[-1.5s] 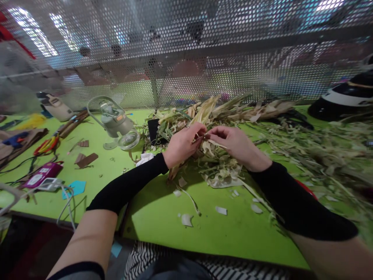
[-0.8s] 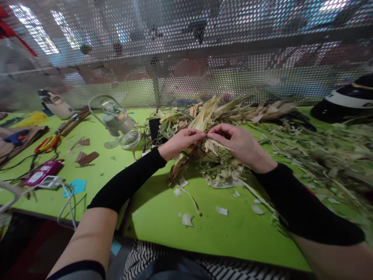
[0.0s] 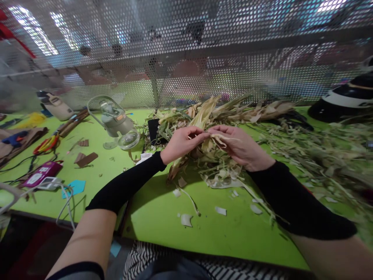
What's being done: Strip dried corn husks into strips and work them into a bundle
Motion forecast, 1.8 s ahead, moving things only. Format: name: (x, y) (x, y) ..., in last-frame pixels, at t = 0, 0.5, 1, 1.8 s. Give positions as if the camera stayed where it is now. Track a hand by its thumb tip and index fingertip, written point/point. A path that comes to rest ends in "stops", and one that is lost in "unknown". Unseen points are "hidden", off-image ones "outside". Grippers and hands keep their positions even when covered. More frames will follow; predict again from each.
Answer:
pale dried corn husk bundle: (211, 139) (202, 139) (201, 138) (202, 185)
left hand: (209, 134)/(206, 138) (198, 129)/(197, 133) (199, 127)/(194, 130) (202, 179)/(189, 180)
right hand: (205, 132)/(208, 135) (213, 136)/(211, 141) (206, 133)/(207, 136) (198, 193)/(209, 203)

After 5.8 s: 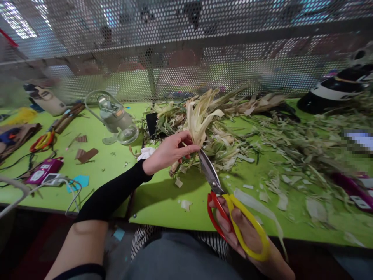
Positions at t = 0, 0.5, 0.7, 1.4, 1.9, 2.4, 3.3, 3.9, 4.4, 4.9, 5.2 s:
pale dried corn husk bundle: (198, 131) (192, 126) (192, 126) (193, 127) (192, 128) (195, 134) (202, 142) (204, 143) (207, 145) (214, 146) (214, 153)
scissors with red and yellow handles: (224, 201) (221, 202) (220, 200) (221, 198) (237, 199) (235, 183) (227, 174) stops
left hand: (202, 146)/(192, 147) (199, 138)/(193, 138) (201, 140)/(193, 139) (204, 140)/(194, 140) (197, 141)/(193, 141) (198, 144)/(197, 146) (207, 159)/(204, 165) (199, 150)/(196, 161) (203, 153)/(205, 165) (215, 160)/(206, 173) (215, 164)/(205, 177)
right hand: (231, 206)/(219, 215) (231, 209)/(213, 220) (234, 207)/(207, 208) (241, 207)/(215, 216) (249, 211)/(228, 218) (224, 193)/(228, 184) (201, 149)/(203, 162) (202, 150)/(203, 152) (209, 135)/(211, 136) unknown

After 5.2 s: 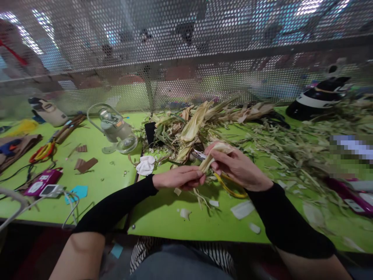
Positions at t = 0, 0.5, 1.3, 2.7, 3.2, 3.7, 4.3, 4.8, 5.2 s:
pale dried corn husk bundle: (208, 160) (203, 156) (201, 154) (168, 131) (184, 144) (186, 156) (187, 139) (202, 136) (205, 139)
scissors with red and yellow handles: (223, 180) (223, 180) (223, 180) hidden hidden (234, 170) (226, 159) (240, 163) (240, 163)
left hand: (209, 171)/(201, 184) (202, 162)/(203, 167) (200, 157)/(198, 166) (172, 132)/(168, 141) (187, 148)/(180, 160) (190, 157)/(182, 166) (188, 147)/(192, 147) (201, 149)/(199, 145) (204, 157)/(198, 154)
right hand: (208, 150)/(206, 154) (200, 152)/(200, 150) (204, 145)/(206, 142) unknown

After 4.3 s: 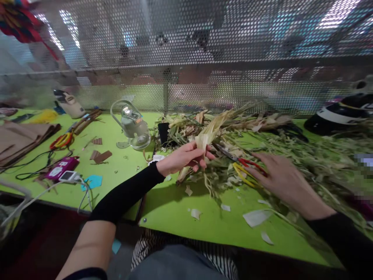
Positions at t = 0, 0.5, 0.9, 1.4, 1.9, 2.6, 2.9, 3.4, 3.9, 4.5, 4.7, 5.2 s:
pale dried corn husk bundle: (205, 142) (219, 140) (221, 144) (217, 142) (217, 144) (218, 147) (219, 147) (219, 148) (214, 150) (216, 152) stops
scissors with red and yellow handles: (241, 165) (256, 171) stops
left hand: (205, 149)/(209, 150) (217, 153)/(214, 149) (218, 161)/(212, 158) (216, 154)/(213, 156) (217, 153)/(213, 153) (218, 150)/(209, 153) (222, 153)/(210, 155) (219, 155)/(209, 156) (219, 154)/(211, 155) (218, 157)/(209, 156) (219, 156)/(210, 153) (215, 151)/(210, 152)
right hand: (243, 161)/(247, 159) (211, 149)/(211, 156) (215, 150)/(217, 151) (215, 151)/(218, 152) (215, 152)/(218, 154) (218, 150)/(221, 155) (215, 151)/(217, 154) (215, 151)/(219, 157) (212, 153)/(212, 157) (214, 150)/(218, 155) (213, 153)/(217, 154) (213, 151)/(214, 151)

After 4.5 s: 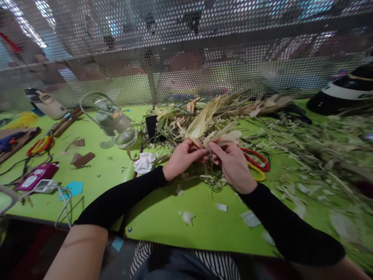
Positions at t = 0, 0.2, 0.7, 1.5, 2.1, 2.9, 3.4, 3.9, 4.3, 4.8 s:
pale dried corn husk bundle: (209, 144) (209, 144) (210, 145) (208, 143) (209, 145) (203, 148) (206, 148) (207, 143) (211, 140) (199, 140)
left hand: (211, 149)/(201, 149) (211, 149)/(202, 145) (207, 143)/(202, 144) (208, 147)/(203, 145) (208, 145)/(201, 143) (210, 149)/(203, 149) (203, 144)/(200, 141) (213, 151)/(202, 135) (213, 151)/(200, 141) (208, 142)/(196, 141)
right hand: (205, 141)/(211, 147) (204, 145)/(210, 146) (205, 143)/(206, 143) (206, 142)/(207, 144) (204, 142)/(211, 147) (205, 150)/(201, 149) (203, 151)/(202, 151) (213, 142)/(213, 137) (205, 145)/(208, 149) (207, 144)/(203, 145)

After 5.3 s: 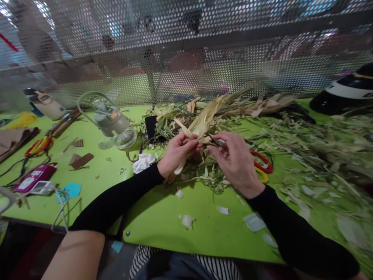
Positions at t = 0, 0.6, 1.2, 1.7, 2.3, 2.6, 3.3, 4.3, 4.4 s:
pale dried corn husk bundle: (198, 141) (204, 143) (197, 146) (206, 144) (200, 140) (202, 144) (198, 139) (198, 145) (198, 146)
left hand: (202, 139)/(196, 138) (215, 153)/(204, 148) (207, 147)/(199, 143) (213, 149)/(206, 146) (202, 143)/(195, 138) (217, 161)/(208, 154) (210, 146)/(202, 147) (205, 165)/(205, 158) (201, 164)/(205, 158)
right hand: (208, 146)/(209, 140) (211, 143)/(212, 144) (194, 165)/(187, 166) (214, 142)/(215, 143) (205, 150)/(206, 151) (203, 148)/(209, 147) (205, 147)/(206, 144) (202, 156)/(196, 156) (200, 156)/(196, 158)

